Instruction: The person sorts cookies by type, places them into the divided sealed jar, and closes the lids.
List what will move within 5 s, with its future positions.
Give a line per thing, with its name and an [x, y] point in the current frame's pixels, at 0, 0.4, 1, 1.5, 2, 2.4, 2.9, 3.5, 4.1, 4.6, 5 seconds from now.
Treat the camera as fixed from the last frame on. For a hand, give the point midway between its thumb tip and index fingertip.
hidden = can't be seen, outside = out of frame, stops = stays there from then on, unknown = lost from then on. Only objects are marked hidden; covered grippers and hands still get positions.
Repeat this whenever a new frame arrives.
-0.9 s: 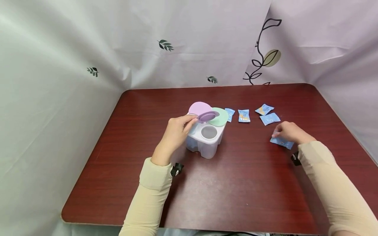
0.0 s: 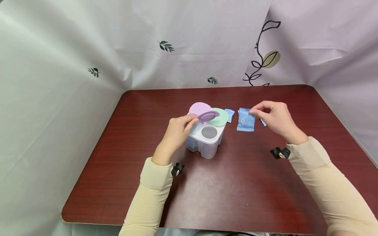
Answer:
blue cookie packet: [246, 121] [222, 121] [208, 128] [207, 133] hidden hidden hidden hidden hidden hidden hidden
blue cookie packet with biscuit picture: [243, 116] [243, 116] [243, 116] [243, 116] [243, 116] [243, 116] [243, 116] [243, 117] [244, 120] [245, 112] [239, 105]
right hand: [250, 112] [224, 114] [207, 124] [206, 134] [227, 112] [241, 108] [244, 107] [244, 114] [245, 117] [249, 105] [244, 98]

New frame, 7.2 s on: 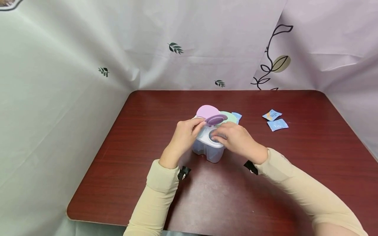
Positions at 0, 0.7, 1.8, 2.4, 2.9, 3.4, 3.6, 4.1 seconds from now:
blue cookie packet: [237, 117] [237, 117] [236, 119] [236, 120] [237, 128] stops
right hand: [211, 137] [239, 111] [238, 115] [238, 117] [239, 124] stops

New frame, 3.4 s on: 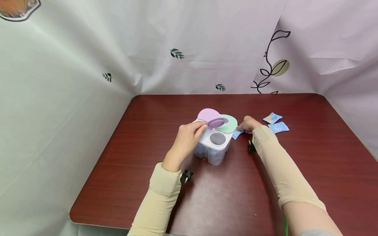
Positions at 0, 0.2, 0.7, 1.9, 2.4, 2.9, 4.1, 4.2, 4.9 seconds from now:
blue cookie packet: [237, 133] [238, 133] [238, 132] [251, 109] [236, 114] [227, 124] [215, 138] [215, 139] hidden
right hand: [238, 129] [239, 129] [239, 129] [256, 104] [243, 108] [232, 118] [215, 140] [215, 140] [227, 120]

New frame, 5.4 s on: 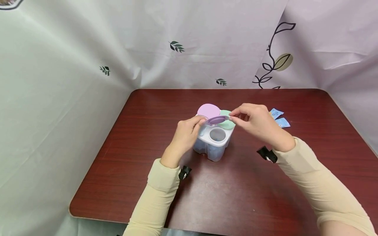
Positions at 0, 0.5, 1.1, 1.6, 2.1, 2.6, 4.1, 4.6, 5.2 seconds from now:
left hand: [204, 121] [203, 121] [203, 121] [205, 123] [212, 137] [212, 140] [217, 143] [202, 133] [200, 122]
right hand: [229, 117] [222, 121] [220, 140] [219, 143] [220, 143] [220, 143] [212, 105] [232, 109] [241, 118]

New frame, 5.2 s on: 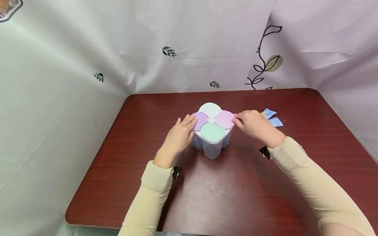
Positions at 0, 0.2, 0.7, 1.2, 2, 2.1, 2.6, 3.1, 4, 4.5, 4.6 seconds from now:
blue cookie packet: [275, 123] [275, 123] [275, 123] [275, 123] [275, 123] [275, 123] [275, 123] [273, 123] [270, 123] [268, 123] [268, 119]
left hand: [192, 124] [196, 128] [199, 128] [200, 130] [209, 138] [209, 137] [205, 127] [203, 119] stops
right hand: [232, 119] [232, 118] [216, 139] [213, 137] [213, 136] [214, 135] [218, 125] [253, 104] [277, 122] [273, 120] [273, 115]

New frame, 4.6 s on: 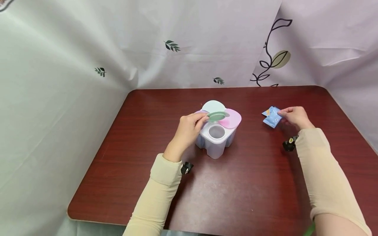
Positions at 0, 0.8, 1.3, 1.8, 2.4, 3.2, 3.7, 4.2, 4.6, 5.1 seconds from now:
blue cookie packet: [273, 118] [251, 113] [231, 119] [217, 123] [214, 132] hidden hidden hidden hidden hidden
right hand: [279, 114] [256, 106] [236, 111] [219, 117] [215, 131] [214, 133] [246, 108] [274, 102] [282, 109] [277, 116]

